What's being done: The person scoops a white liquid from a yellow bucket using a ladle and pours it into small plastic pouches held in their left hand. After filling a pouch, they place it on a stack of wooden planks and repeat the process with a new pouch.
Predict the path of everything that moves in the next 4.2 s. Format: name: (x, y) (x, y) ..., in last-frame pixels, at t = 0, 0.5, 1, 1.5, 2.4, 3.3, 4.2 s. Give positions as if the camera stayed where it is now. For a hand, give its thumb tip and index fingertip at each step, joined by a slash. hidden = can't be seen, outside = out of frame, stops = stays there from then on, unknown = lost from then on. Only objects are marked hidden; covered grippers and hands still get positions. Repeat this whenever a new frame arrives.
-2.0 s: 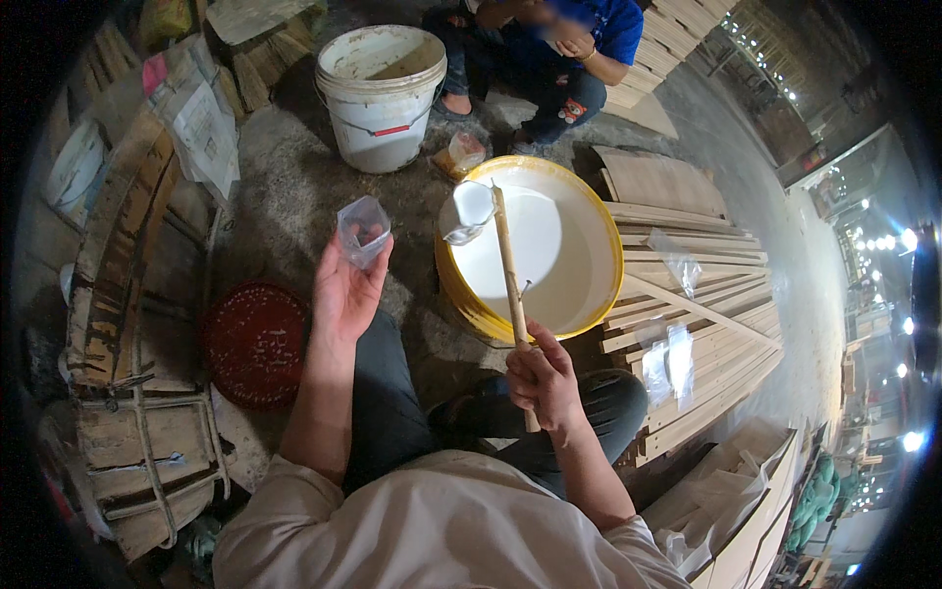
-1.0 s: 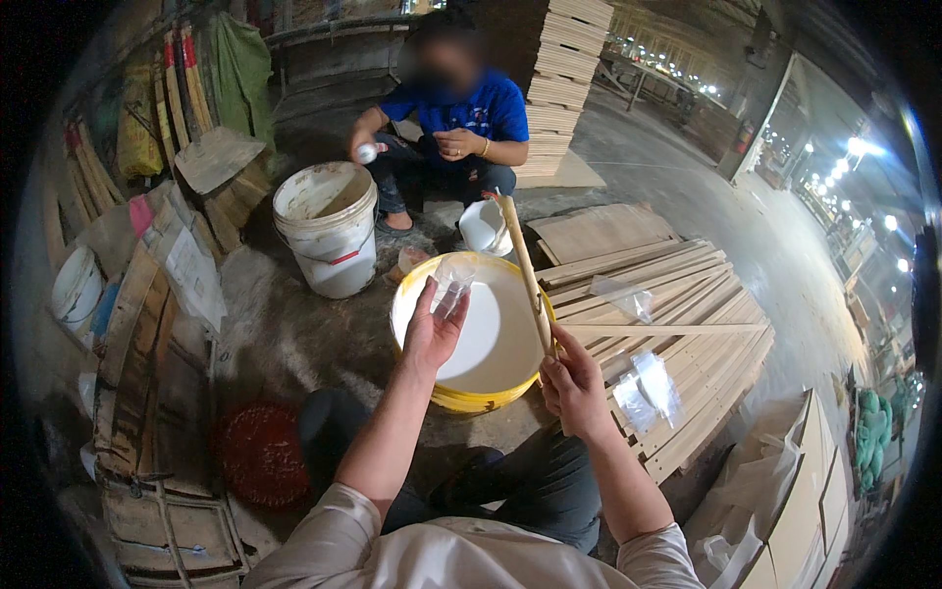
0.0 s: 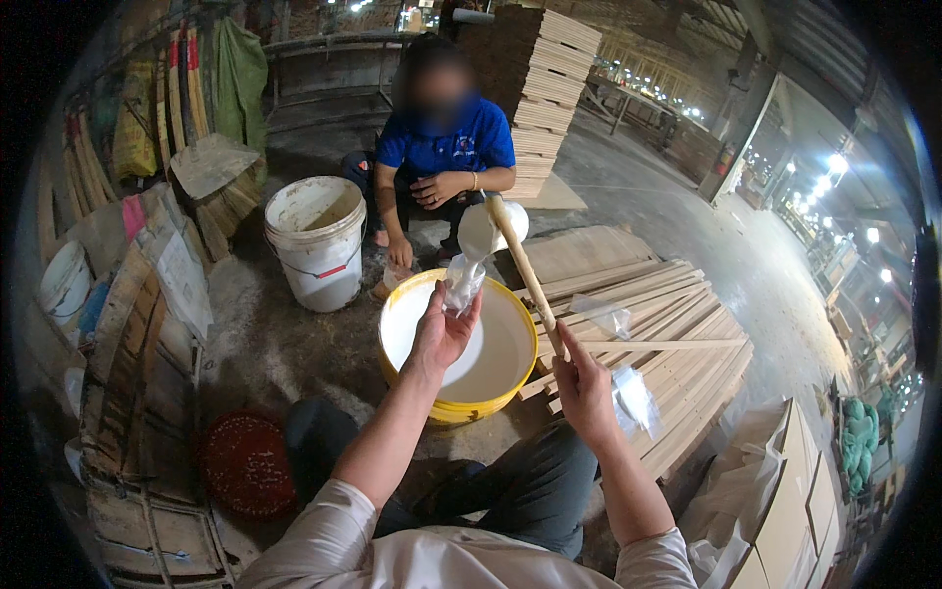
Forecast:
ladle with wooden handle and white cup: (528, 275) (537, 277) (540, 277) (542, 279) (550, 278) (570, 280) (557, 284)
small clear plastic pouch: (462, 283) (468, 289) (477, 291) (477, 296) (485, 286) (495, 291) (489, 294)
left hand: (439, 283)/(459, 280) (443, 286)/(465, 284) (452, 292)/(478, 286) (454, 296)/(477, 288) (469, 281)/(486, 275) (488, 295)/(491, 283) (481, 298)/(485, 285)
right hand: (563, 365)/(565, 325) (570, 362)/(573, 323) (578, 366)/(579, 328) (580, 372)/(581, 332) stops

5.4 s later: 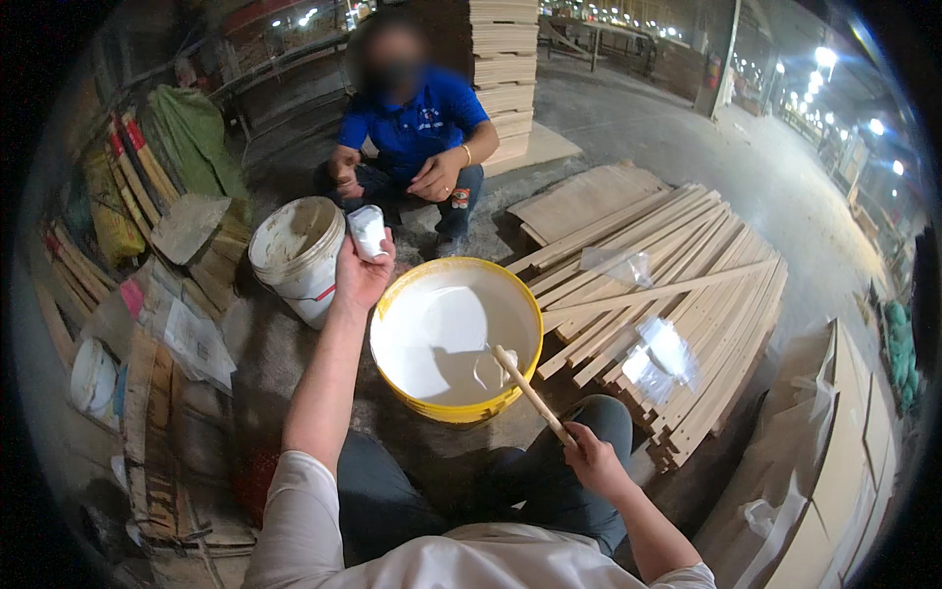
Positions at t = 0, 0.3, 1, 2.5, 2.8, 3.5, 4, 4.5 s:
ladle with wooden handle and white cup: (523, 384) (520, 404) (521, 401) (532, 413) stops
small clear plastic pouch: (368, 233) (358, 216) (377, 208) (379, 208) (384, 200) (397, 196) (390, 179) (403, 146)
left hand: (354, 225)/(376, 218) (351, 212)/(365, 204) (370, 202)/(387, 193) (369, 216)/(383, 201) (378, 212)/(389, 197) (383, 184)/(396, 183) (375, 156)/(387, 161) (385, 130)/(383, 137)
right hand: (570, 451)/(571, 427) (574, 479)/(576, 454) (564, 477)/(573, 428) (448, 252)/(435, 248) (470, 255)/(456, 252) (564, 262)/(544, 265) (701, 321)/(694, 327) (681, 393)/(693, 377)

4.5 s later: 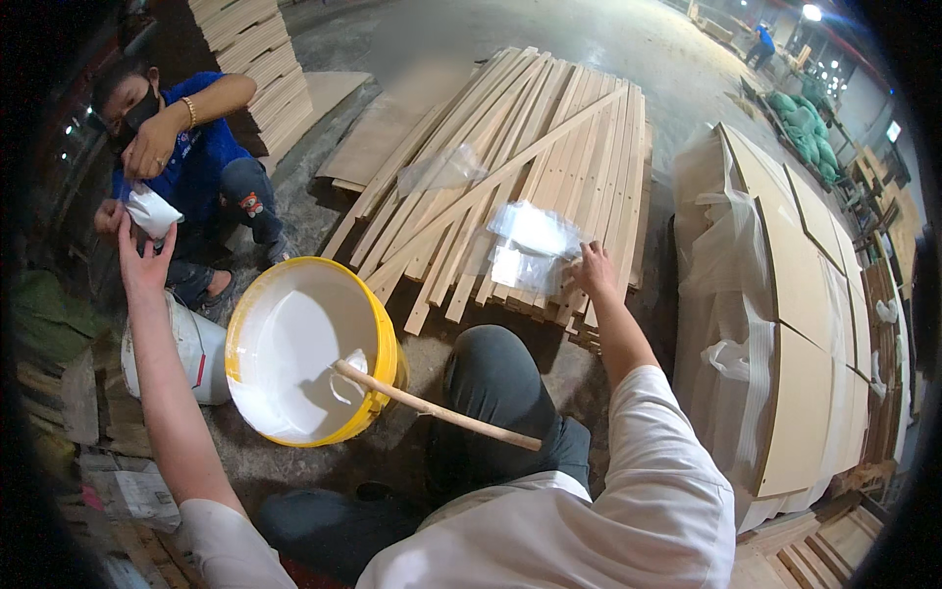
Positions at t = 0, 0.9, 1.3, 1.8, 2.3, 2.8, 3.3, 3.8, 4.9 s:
small clear plastic pouch: (152, 212) (138, 250) stops
small clear plastic pouch: (542, 253) (451, 311) (375, 309) (264, 376) (238, 404) (210, 437) (199, 450) (214, 464) (245, 476)
left hand: (127, 212)/(138, 213) (331, 259)/(408, 228) (330, 349)/(359, 337) (246, 397)/(248, 400) (197, 435)/(202, 430) (207, 438)/(197, 448) (203, 463)/(205, 473) (203, 471)/(216, 477) (251, 498)/(246, 494)
right hand: (580, 268)/(585, 246) (451, 217)/(451, 208) (382, 223)/(383, 221) (268, 330)/(267, 319) (267, 361)/(273, 369) (232, 452)/(235, 436) (221, 442)/(215, 435) (215, 441)/(223, 453) (269, 507)/(266, 497)

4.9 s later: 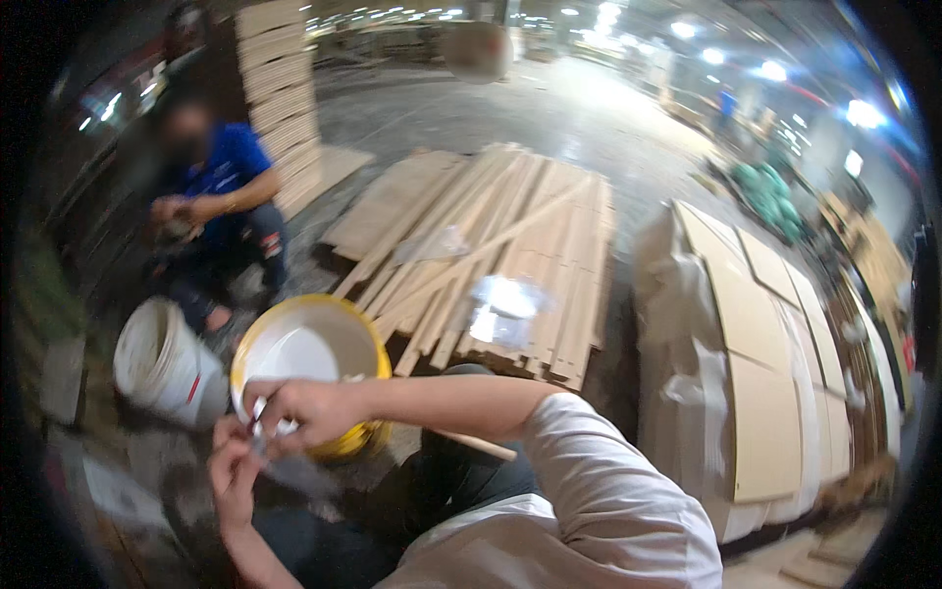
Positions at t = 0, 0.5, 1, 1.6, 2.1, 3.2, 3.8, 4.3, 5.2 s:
ladle with wooden handle and white cup: (459, 437) (459, 437) (459, 437) (459, 437) (386, 393) (309, 414) (302, 404) (301, 406) (290, 420)
small clear plastic pouch: (262, 431) (268, 503) (281, 446) (279, 452) (238, 453) (227, 463) stops
left hand: (260, 456)/(253, 456) (249, 443)/(273, 446) (250, 447)/(260, 429) (245, 445)/(267, 437) (219, 458)/(233, 443) (207, 469)/(221, 453) stops
right hand: (282, 459)/(279, 451) (321, 537)/(275, 532) (302, 476)/(303, 470) (320, 415)/(299, 417) (474, 441)/(459, 415) (375, 421)/(364, 412) (373, 412)/(360, 409) (377, 433)/(364, 420) (362, 454)/(350, 440)

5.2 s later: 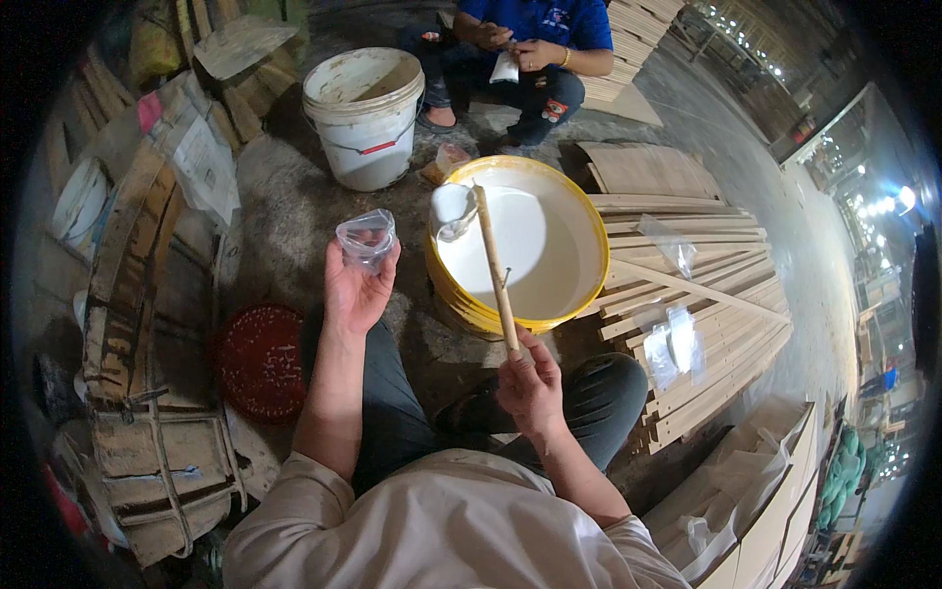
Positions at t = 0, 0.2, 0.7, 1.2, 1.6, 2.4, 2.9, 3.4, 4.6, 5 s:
ladle with wooden handle and white cup: (495, 269) (497, 265) (464, 229) (571, 210) (623, 209) (645, 208) stops
small clear plastic pouch: (367, 239) (362, 239) (360, 234) (465, 200) (535, 199) (550, 198) (551, 199) (554, 201) (556, 208) (558, 209)
left hand: (339, 232)/(369, 227) (335, 233)/(364, 227) (332, 230)/(364, 221) (437, 190)/(459, 195) (514, 181)/(529, 195) (527, 177)/(544, 188) (530, 179)/(550, 185) (538, 183)/(552, 189) (539, 189)/(555, 194) (541, 190)/(557, 195)
right hand: (515, 352)/(513, 330) (519, 348)/(515, 324) (482, 302)/(478, 282) (583, 315)/(582, 286) (626, 334)/(638, 299) (646, 337)/(662, 302) (649, 340)/(662, 307) (656, 341)/(669, 307) (660, 343)/(676, 310) (660, 345)/(677, 312)

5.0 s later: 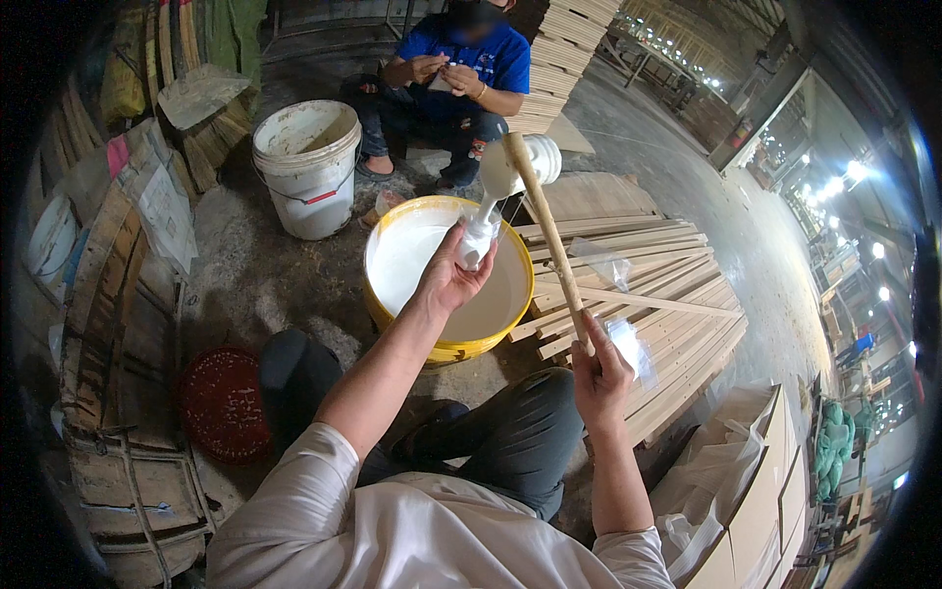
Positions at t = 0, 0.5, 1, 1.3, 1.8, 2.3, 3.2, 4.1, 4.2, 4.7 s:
ladle with wooden handle and white cup: (549, 225) (552, 225) (555, 227) (556, 227) (558, 227) (564, 233) (553, 236) (551, 239) (555, 239) (531, 282)
small clear plastic pouch: (477, 239) (478, 239) (479, 240) (479, 241) (479, 242) (481, 241) (478, 239) (469, 231) (472, 232) (442, 201)
left hand: (459, 222)/(476, 226) (459, 223)/(478, 227) (461, 223)/(481, 228) (460, 223)/(481, 229) (460, 223)/(481, 227) (460, 223)/(484, 227) (459, 220)/(482, 224) (450, 218)/(470, 217) (451, 220)/(472, 219) (420, 193)/(454, 188)
right hand: (581, 346)/(589, 312) (579, 347)/(589, 314) (581, 348)/(591, 316) (581, 350)/(590, 319) (582, 350)/(591, 318) (582, 348)/(591, 316) (575, 350)/(582, 319) (573, 333)/(576, 309) (576, 333)/(578, 309) (553, 363)/(553, 344)

